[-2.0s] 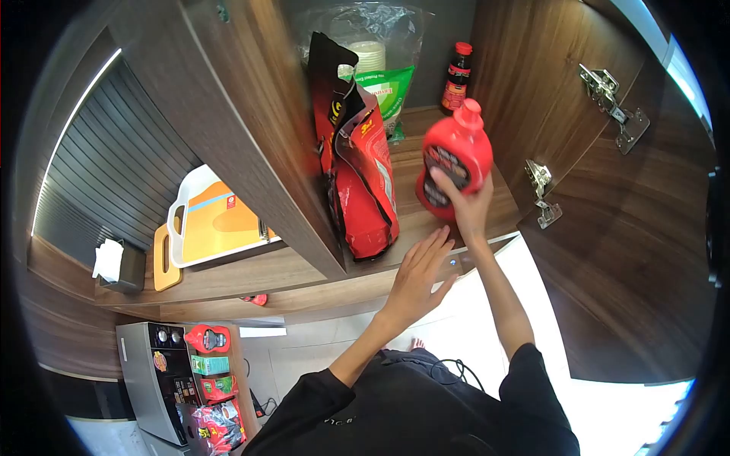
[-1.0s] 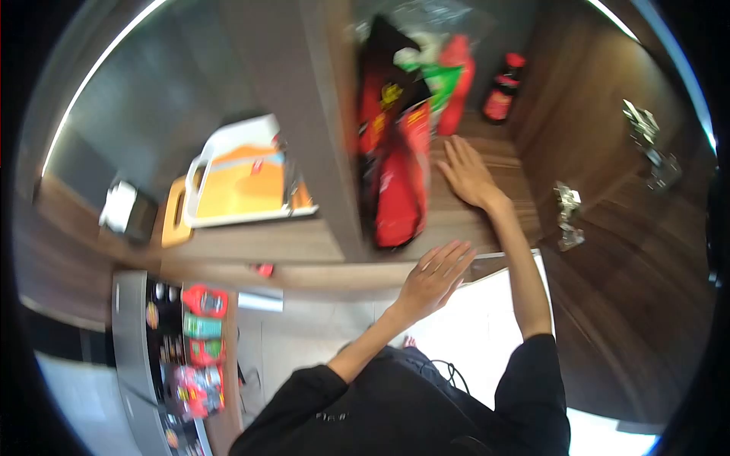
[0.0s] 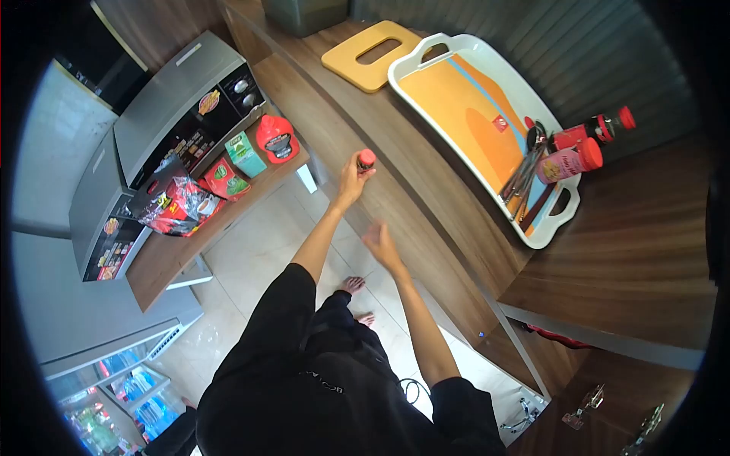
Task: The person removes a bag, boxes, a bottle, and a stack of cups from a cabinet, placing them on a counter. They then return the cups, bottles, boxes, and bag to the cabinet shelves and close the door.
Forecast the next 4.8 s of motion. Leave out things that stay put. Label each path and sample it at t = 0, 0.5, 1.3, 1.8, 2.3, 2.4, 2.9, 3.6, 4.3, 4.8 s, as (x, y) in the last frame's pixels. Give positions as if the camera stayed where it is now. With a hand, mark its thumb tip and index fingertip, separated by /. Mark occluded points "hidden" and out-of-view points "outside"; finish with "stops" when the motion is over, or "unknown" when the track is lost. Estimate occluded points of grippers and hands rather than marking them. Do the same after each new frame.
dark sauce bottle with red cap: (364, 163) (399, 310) (553, 427) (611, 341) (637, 311) stops
left hand: (376, 174)/(365, 157) (409, 322)/(407, 301) (537, 414)/(555, 408) (553, 388)/(567, 377) (556, 376)/(561, 368) (555, 375)/(561, 367) (549, 380)/(566, 371) (451, 352)/(462, 340) (242, 241)/(230, 227) (226, 187)/(213, 161)
right hand: (363, 239)/(374, 220) (392, 320)/(394, 298) (542, 411)/(558, 404) (598, 340)/(607, 348) (611, 317)/(619, 321) (607, 315)/(613, 316) (584, 327)/(598, 319) (464, 362)/(468, 353) (358, 295)/(362, 294) (235, 158)/(220, 136)

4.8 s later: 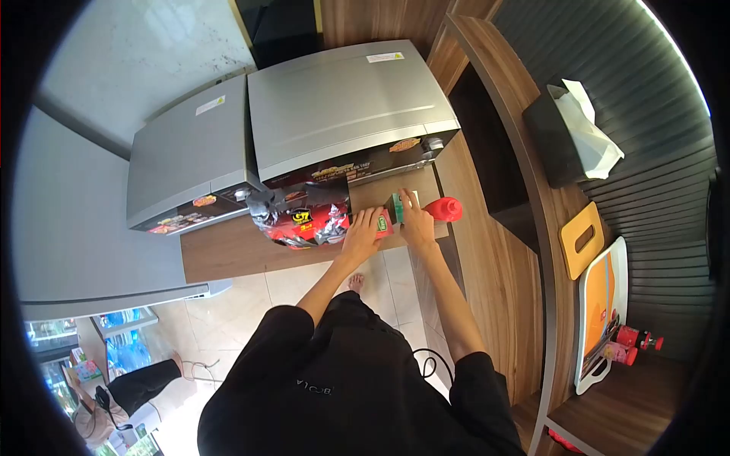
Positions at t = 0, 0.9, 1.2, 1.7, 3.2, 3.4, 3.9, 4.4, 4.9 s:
red Cozy tea box: (379, 223) (458, 399) outside outside (591, 438) stops
green Cozy tea box: (404, 206) (472, 416) outside outside outside outside outside outside (607, 439)
left hand: (379, 240)/(380, 209) (453, 404)/(475, 408) outside outside (554, 447)/(564, 443) outside outside outside/(555, 450) outside/(555, 451)
right hand: (406, 221)/(403, 192) (472, 438)/(494, 429) outside outside outside outside outside outside (593, 439)/(600, 451)

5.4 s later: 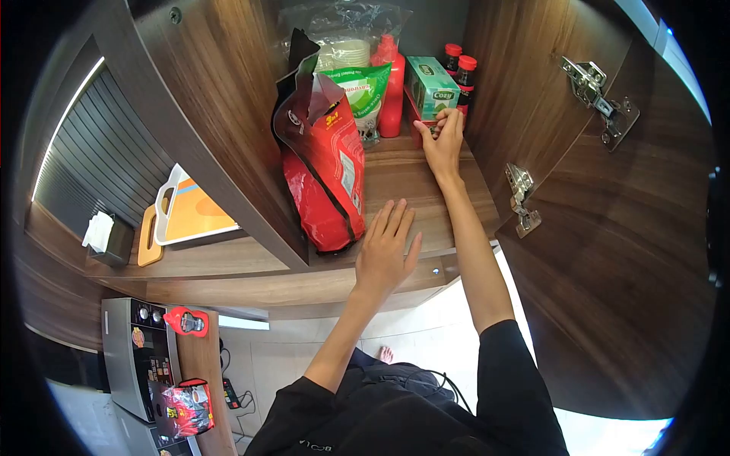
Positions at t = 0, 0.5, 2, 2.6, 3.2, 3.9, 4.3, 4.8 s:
red and black coffee bag: (186, 408) (186, 408) (184, 385) (343, 348) (394, 196) (387, 175) stops
left hand: (417, 236)/(410, 210) (397, 283)/(393, 254) (176, 408)/(177, 419) (299, 380)/(283, 384) (449, 321)/(410, 328) (365, 353)/(360, 347) (277, 391)/(269, 389) (193, 344)/(181, 342)
right hand: (415, 123)/(437, 117) (421, 177)/(429, 165) (198, 366)/(206, 368) (413, 340)/(412, 346) (414, 56)/(411, 52) (399, 304)/(399, 299) (338, 361)/(328, 352) (187, 327)/(172, 304)

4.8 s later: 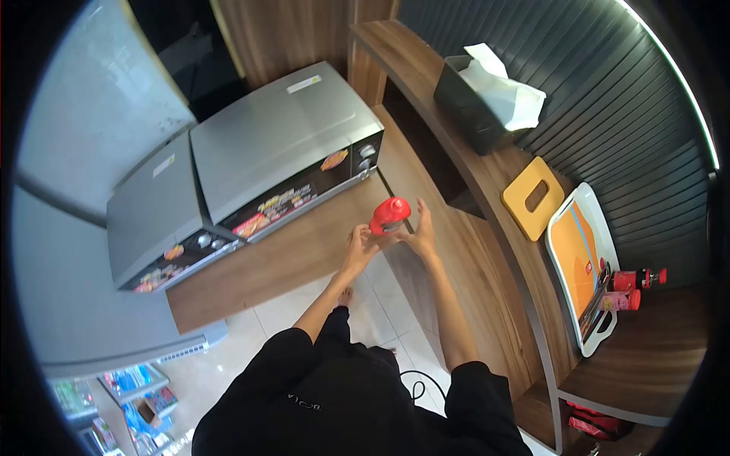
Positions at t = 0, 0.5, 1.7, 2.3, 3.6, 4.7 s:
red squeeze bottle: (389, 215) (391, 262) (571, 455) (610, 413) (618, 396) hidden
left hand: (379, 249)/(366, 227) (396, 275)/(399, 252) outside (584, 448)/(597, 425) (472, 428)/(477, 422) outside
right hand: (396, 234)/(415, 203) (402, 275)/(408, 253) (570, 455)/outside (601, 423)/(603, 432) outside outside

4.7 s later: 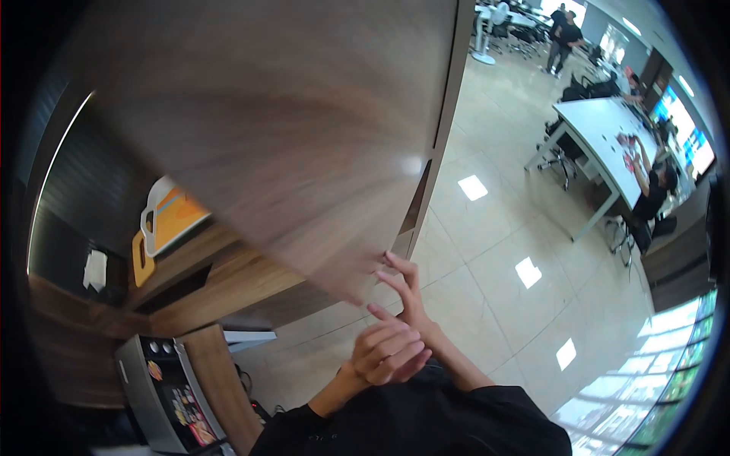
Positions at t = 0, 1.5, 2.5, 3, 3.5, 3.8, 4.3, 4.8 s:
wooden cabinet door: (308, 131) (400, 44) (377, 41) (328, 55) (302, 74) (304, 78) (332, 80) (332, 80)
left hand: (422, 342)/(413, 344) (314, 146)/(280, 119) (298, 128)/(269, 99) (297, 133)/(267, 106) (296, 131)/(268, 103) (294, 127)/(267, 101) (332, 187)/(286, 177) (469, 291)/(463, 297)
right hand: (373, 307)/(378, 272) (463, 309)/(462, 306) (456, 302)/(455, 300) (456, 305)/(453, 303) (442, 292)/(439, 290) (440, 294)/(437, 292) (460, 305)/(455, 305) (430, 316)/(426, 310)

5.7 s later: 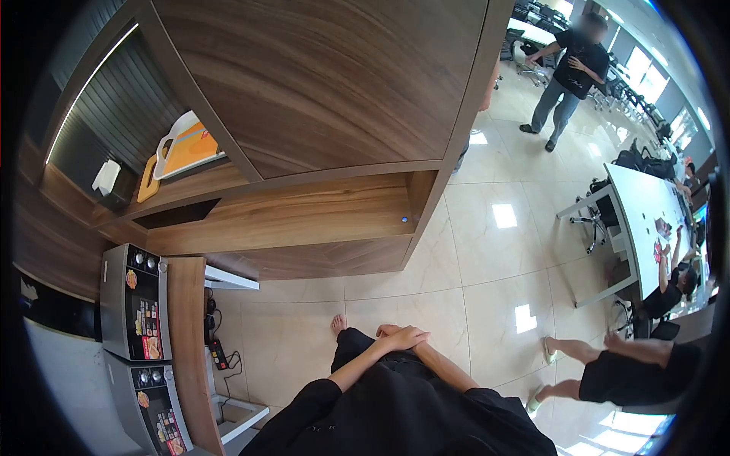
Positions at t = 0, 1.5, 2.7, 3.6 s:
wooden cabinet door: (331, 80) (331, 80) (325, 65) (320, 61)
left hand: (424, 336)/(425, 332) (430, 332)/(426, 336) (235, 107)/(225, 134) (230, 111)/(217, 129)
right hand: (381, 339)/(381, 333) (384, 340)/(384, 337) (388, 327)/(386, 322) (404, 315)/(403, 311)

